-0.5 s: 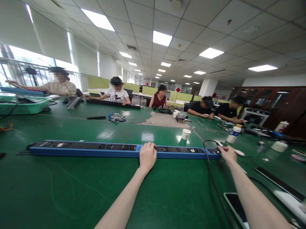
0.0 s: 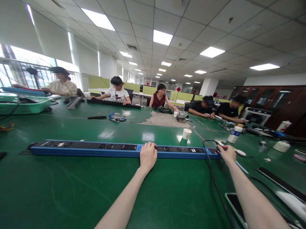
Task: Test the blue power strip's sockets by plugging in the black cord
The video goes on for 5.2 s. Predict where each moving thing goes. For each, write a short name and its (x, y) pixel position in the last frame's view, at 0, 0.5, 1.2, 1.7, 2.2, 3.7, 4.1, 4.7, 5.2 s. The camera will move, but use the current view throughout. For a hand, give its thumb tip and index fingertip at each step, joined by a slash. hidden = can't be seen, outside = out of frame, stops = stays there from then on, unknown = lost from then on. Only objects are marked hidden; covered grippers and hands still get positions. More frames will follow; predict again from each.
black power cord with plug: (211, 170) (213, 170) (202, 167) (157, 185) (93, 189) (78, 189) (79, 188) (81, 188) (94, 186)
left hand: (154, 149)/(157, 149) (154, 149)/(157, 149) (154, 148)/(158, 147) (156, 148)/(160, 140) (108, 136)/(107, 134) (77, 142)/(71, 142) unknown
right hand: (219, 145)/(222, 148) (216, 146)/(220, 149) (211, 135)/(214, 136) (161, 147)/(162, 143) (165, 150)/(164, 146) unknown

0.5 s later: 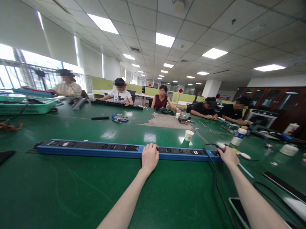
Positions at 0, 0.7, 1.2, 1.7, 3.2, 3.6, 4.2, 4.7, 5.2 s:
black power cord with plug: (216, 173) (204, 169) (159, 187) (95, 189) (80, 188) (82, 187) (83, 187) (96, 185) (99, 184)
left hand: (156, 150)/(159, 150) (156, 149)/(159, 148) (158, 149)/(162, 141) (110, 136)/(109, 134) (81, 142)/(75, 141) unknown
right hand: (219, 149)/(223, 151) (213, 137)/(216, 138) (163, 148)/(164, 144) (166, 152)/(165, 147) unknown

